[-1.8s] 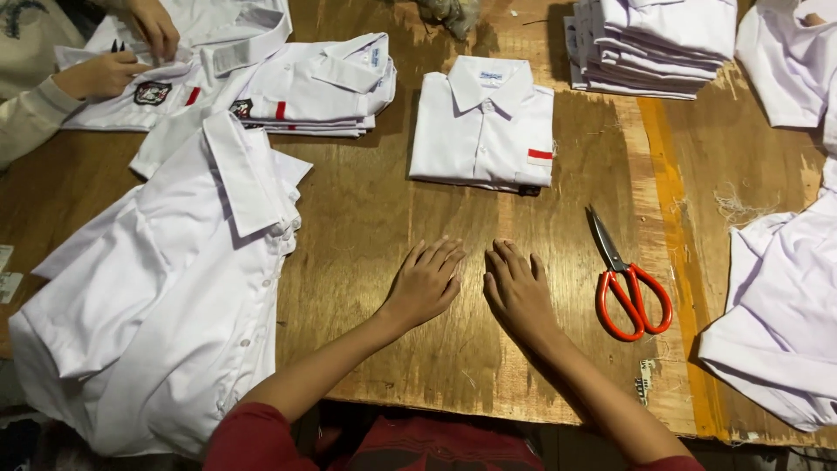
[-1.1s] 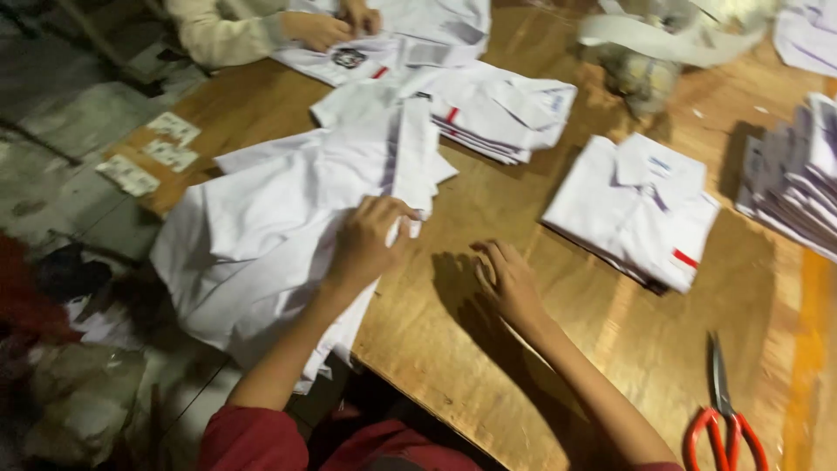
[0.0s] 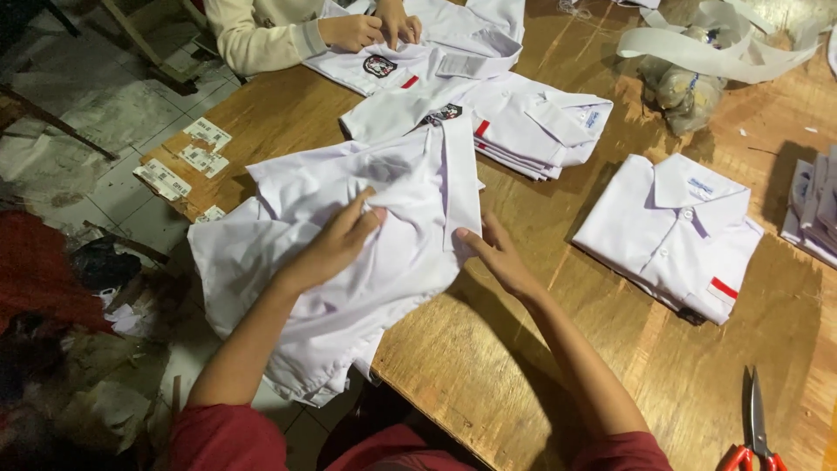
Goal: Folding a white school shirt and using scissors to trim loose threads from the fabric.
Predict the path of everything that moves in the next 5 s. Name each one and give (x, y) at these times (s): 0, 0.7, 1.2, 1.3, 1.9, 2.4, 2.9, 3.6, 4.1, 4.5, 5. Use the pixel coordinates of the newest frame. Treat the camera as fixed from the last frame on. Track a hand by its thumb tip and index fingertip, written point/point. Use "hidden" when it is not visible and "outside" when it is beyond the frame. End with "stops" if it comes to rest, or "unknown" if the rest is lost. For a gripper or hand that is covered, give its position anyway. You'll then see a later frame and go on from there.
white school shirt with badge: (353, 242) (582, 377) (625, 417) (584, 400) (542, 369) (514, 352) (504, 349) (636, 435) (642, 436) (559, 438) (568, 447)
left hand: (377, 219)/(377, 201) (589, 299)/(590, 295) (683, 317)/(675, 316) (647, 290)/(641, 292) (599, 282)/(606, 272) (607, 413)/(570, 394) (615, 296)/(577, 307) (589, 268)/(647, 255) (510, 301)/(498, 315) (430, 347)/(441, 334) (532, 320)/(528, 284)
right hand: (459, 229)/(459, 211) (728, 332)/(738, 324) (824, 336)/(818, 336) (780, 340)/(775, 336) (609, 455)/(608, 447) (520, 456)/(520, 425) outside/(490, 457) outside outside outside outside

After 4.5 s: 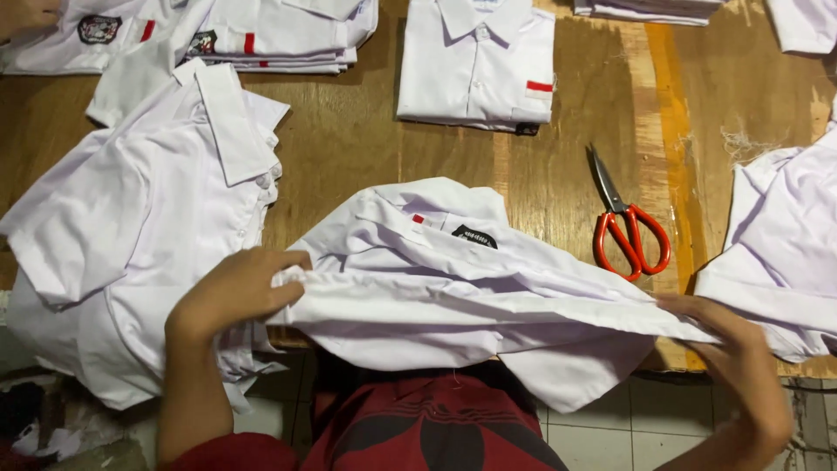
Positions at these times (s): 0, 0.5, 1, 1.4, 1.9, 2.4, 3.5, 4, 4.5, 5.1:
white school shirt with badge: (471, 290) (483, 293) (491, 245) (479, 232) (472, 231) (475, 253) (458, 251) (466, 263) (481, 225) (466, 220)
left hand: (297, 287)/(311, 268) (378, 206)/(363, 174) (367, 189)/(332, 149) (350, 186)/(325, 151) (408, 309)/(423, 289) (299, 317)/(312, 337) (363, 65)/(351, 84) (454, 146)/(461, 147) (445, 131)/(435, 123) (372, 207)/(365, 195)
right hand: (667, 336)/(658, 306) (674, 365)/(685, 310) (659, 279)/(663, 257) (633, 246)/(644, 209) (601, 309)/(625, 313) (663, 332)/(682, 331) (589, 317)/(586, 291) (623, 218)/(624, 191) (637, 166)/(653, 155) (570, 223)/(565, 228)

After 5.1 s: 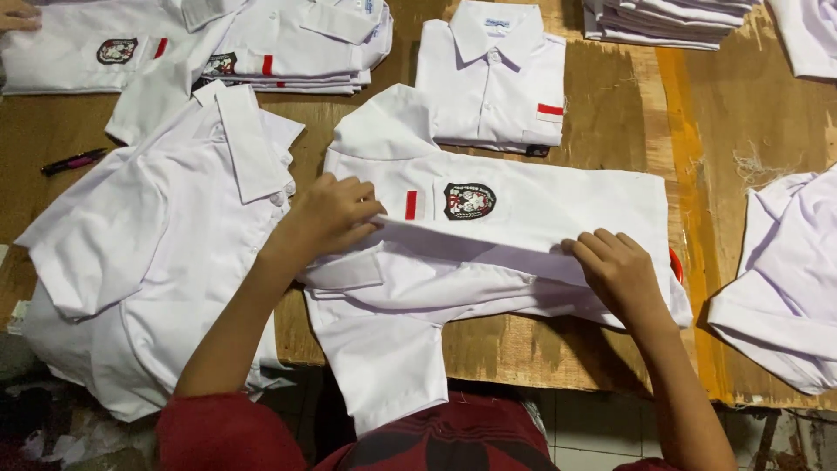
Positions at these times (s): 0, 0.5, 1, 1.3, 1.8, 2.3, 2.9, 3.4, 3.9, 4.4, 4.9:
white school shirt with badge: (471, 242) (467, 255) (473, 258) (474, 259) (472, 256) (474, 257) (468, 254) (467, 255) (471, 249) stops
left hand: (377, 227)/(371, 215) (357, 241)/(360, 194) (329, 256)/(336, 253) (333, 278)/(347, 274) (436, 235)/(439, 219) (438, 260)/(445, 212) (439, 256)/(446, 210) (439, 255)/(447, 209) (439, 255)/(449, 211) (428, 272)/(428, 266) (432, 288)/(430, 269)
right hand: (574, 247)/(570, 251) (569, 311)/(563, 283) (580, 310)/(564, 284) (575, 317)/(561, 289) (450, 265)/(444, 259) (475, 257)/(474, 257) (442, 304)/(434, 300) (436, 298)/(438, 289) (438, 285)/(437, 280) (436, 286)/(435, 278) (435, 285)/(439, 285)

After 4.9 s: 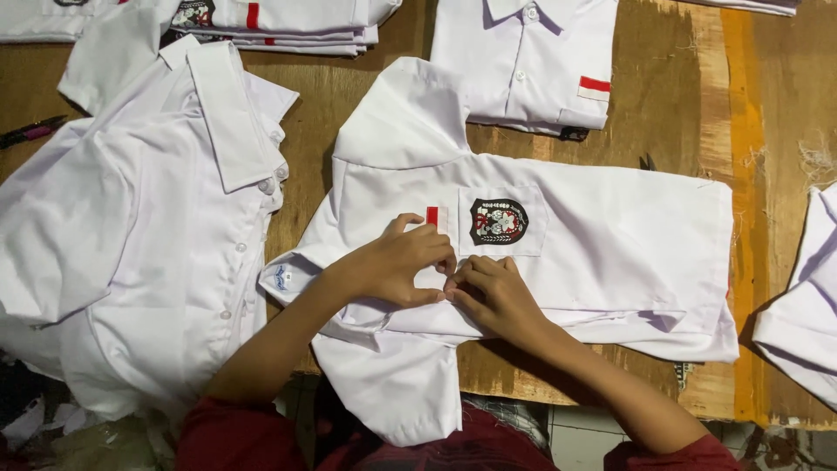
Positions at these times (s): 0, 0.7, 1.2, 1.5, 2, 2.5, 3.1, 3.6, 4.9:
white school shirt with badge: (494, 249) (493, 258) (486, 256) (468, 255) (472, 262) (462, 256) (460, 260) (460, 254) (478, 267)
red-handled scissors: (647, 162) (647, 162) (647, 162) (647, 162) (647, 162) (647, 162) (647, 162) (647, 162) (784, 239)
left hand: (444, 298)/(442, 274) (454, 294)/(444, 284) (456, 289)/(448, 282) (499, 249)/(501, 231) (557, 196)/(563, 195) (590, 156)/(593, 149) (540, 221)/(555, 213) (558, 159)/(557, 160) (579, 239)/(617, 226)
right hand: (447, 293)/(451, 292) (680, 282)/(721, 285) (583, 326)/(574, 306) (577, 319)/(569, 299) (575, 318)/(564, 298) (571, 319)/(569, 294) (565, 321)/(570, 297) (566, 321)/(570, 294) (759, 266)/(782, 258)

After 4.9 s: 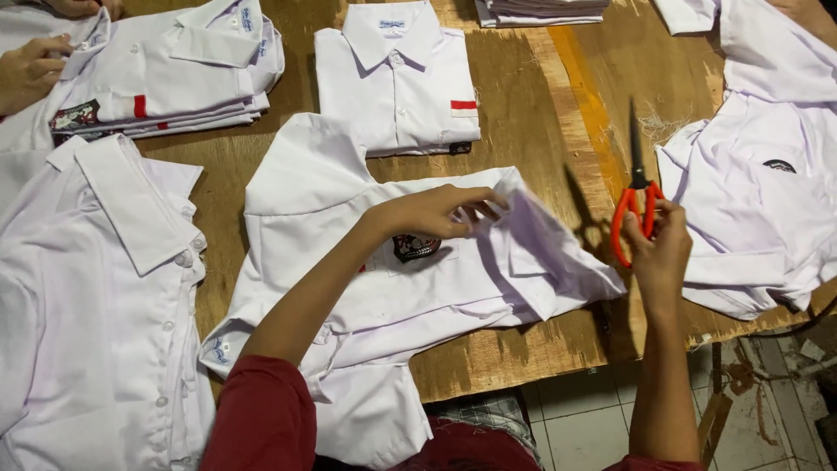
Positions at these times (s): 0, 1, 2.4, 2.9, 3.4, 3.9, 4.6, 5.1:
white school shirt with badge: (405, 281) (410, 270) stops
red-handled scissors: (640, 190) (456, 211) (486, 282) (475, 287) (488, 279) (496, 274) (483, 275) (478, 285)
left hand: (482, 232)/(509, 213) (356, 243)/(367, 217) (368, 309)/(367, 293) stops
right hand: (630, 216)/(644, 205) (474, 238)/(472, 202) (505, 304)/(508, 271) (497, 305)/(492, 272) (502, 291)/(511, 265) (506, 321)/(518, 262) (494, 295)/(500, 259) (503, 295)/(498, 265)

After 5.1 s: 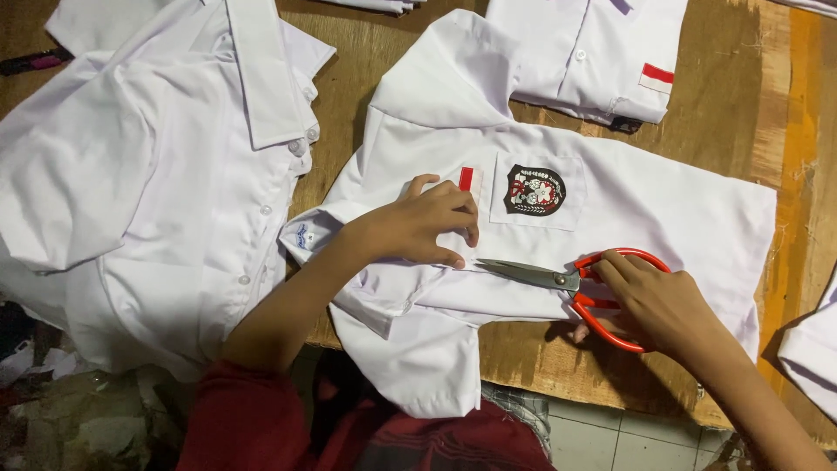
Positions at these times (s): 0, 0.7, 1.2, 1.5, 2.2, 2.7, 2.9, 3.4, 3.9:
white school shirt with badge: (513, 238) (514, 239) (513, 240) (513, 240) (513, 237) (516, 225) stops
red-handled scissors: (573, 281) (568, 280) (566, 280) (567, 278) (577, 275) (597, 273) (593, 273) stops
left hand: (460, 267)/(465, 248) (459, 268)/(467, 246) (459, 266)/(466, 247) (460, 267)/(466, 248) (463, 289)/(462, 246) (482, 221)/(476, 226) (485, 219)/(475, 229) (479, 226)/(485, 230) (484, 229)/(479, 233)
right hand: (598, 303)/(607, 271) (586, 305)/(601, 272) (583, 305)/(598, 272) (582, 305)/(600, 274) (579, 311)/(604, 268) (588, 328)/(622, 270) (592, 320)/(616, 270) (591, 320)/(610, 270) (591, 312)/(618, 280)

